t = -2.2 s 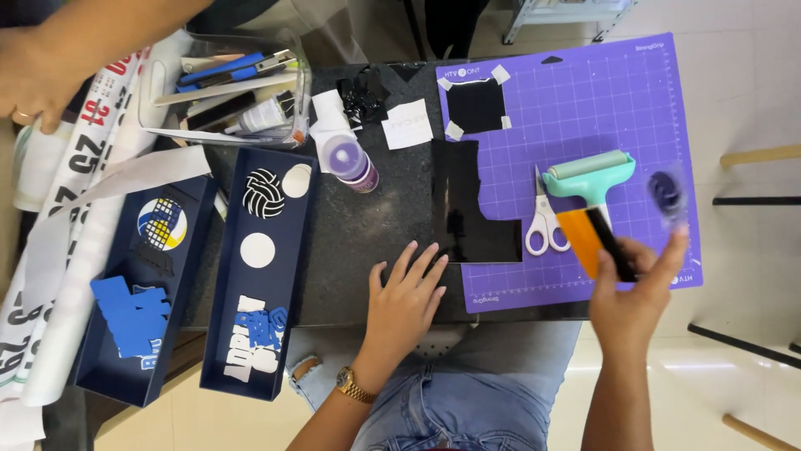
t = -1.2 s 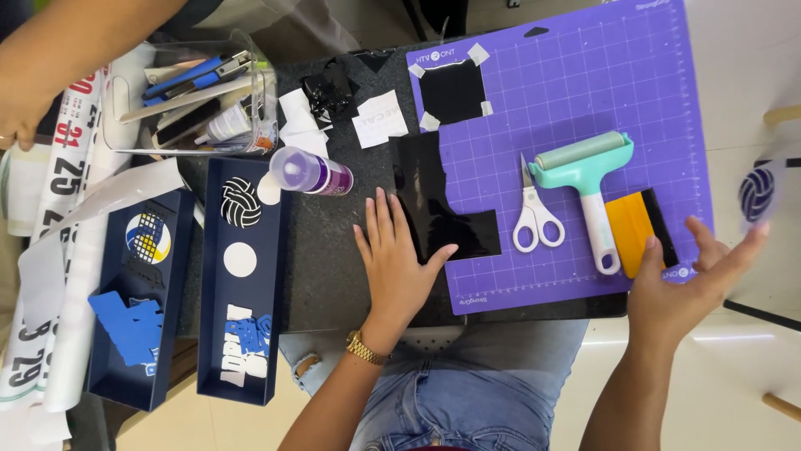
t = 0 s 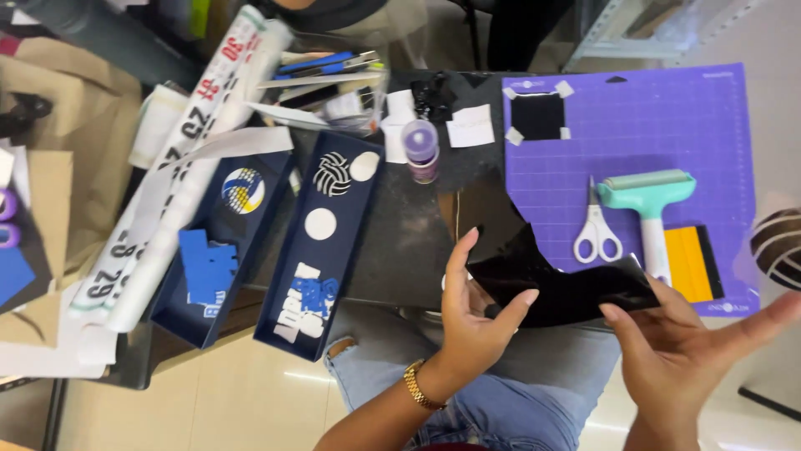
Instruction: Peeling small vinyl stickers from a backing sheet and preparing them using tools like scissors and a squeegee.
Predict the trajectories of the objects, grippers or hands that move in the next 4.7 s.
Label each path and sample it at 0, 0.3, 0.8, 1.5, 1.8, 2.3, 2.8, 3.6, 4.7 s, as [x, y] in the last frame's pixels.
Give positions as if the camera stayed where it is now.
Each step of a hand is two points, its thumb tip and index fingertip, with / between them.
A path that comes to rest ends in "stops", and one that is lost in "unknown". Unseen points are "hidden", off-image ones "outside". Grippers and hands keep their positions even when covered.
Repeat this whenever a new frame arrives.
glossy black vinyl sheet: [538, 273] [526, 309] [573, 295] [590, 278] [597, 278] [602, 280] [615, 287] [609, 287] [607, 284]
black volleyball sticker on clear transfer tape: [778, 248] [722, 248] hidden hidden hidden hidden hidden hidden hidden
black and white volleyball cutout: hidden hidden hidden [340, 199] [339, 199] [338, 202] [324, 172] [321, 169] [319, 187]
left hand: [530, 293]/[475, 232] [465, 279]/[424, 236] [354, 238]/[350, 215] [342, 214]/[326, 183] [339, 213]/[328, 187] [335, 211]/[331, 189] [316, 176]/[310, 160] [319, 176]/[315, 148] [331, 236]/[303, 227]
right hand: [612, 311]/[788, 309] [605, 335]/[737, 278] [631, 307]/[652, 282] [637, 295]/[653, 272] [643, 294]/[658, 272] [652, 299]/[669, 275] [665, 302]/[679, 324] [658, 304]/[677, 283] [656, 300]/[673, 284]

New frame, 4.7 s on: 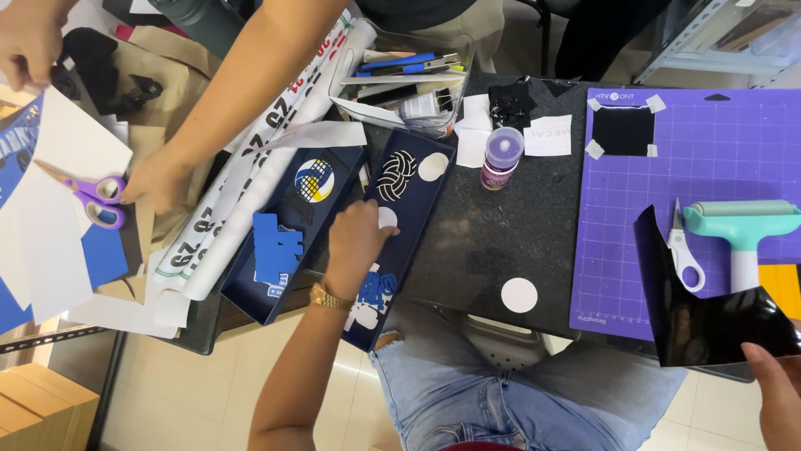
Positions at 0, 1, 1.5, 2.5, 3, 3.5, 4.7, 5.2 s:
glossy black vinyl sheet: [690, 317] [695, 320] [681, 286] [745, 146] stops
black volleyball sticker on clear transfer tape: hidden hidden outside hidden hidden outside [517, 322] [520, 321]
left hand: [397, 234]/[372, 223] [376, 220]/[384, 205] [530, 324]/[524, 278] [515, 330]/[525, 301] [512, 323]/[525, 299] [511, 315]/[521, 296] [505, 343]/[508, 341] [498, 322]/[501, 318]
right hand: [744, 340]/[766, 325] [753, 348]/[784, 325] [742, 317]/outside unknown

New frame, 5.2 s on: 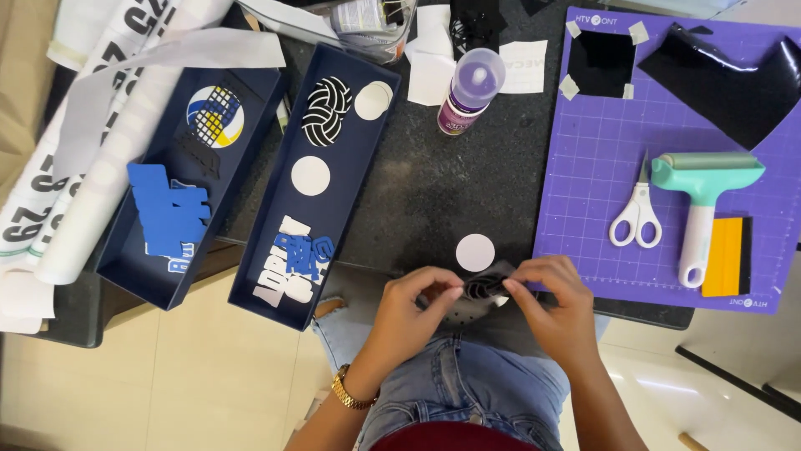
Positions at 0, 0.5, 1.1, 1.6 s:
black volleyball sticker on clear transfer tape: [484, 287] [477, 252] stops
left hand: [460, 291]/[464, 286] [452, 251]/[451, 235] [450, 250]/[445, 226] [450, 250]/[447, 228]
right hand: [508, 282]/[510, 283] [500, 247]/[508, 256] [498, 242]/[511, 250] [502, 243]/[509, 246]

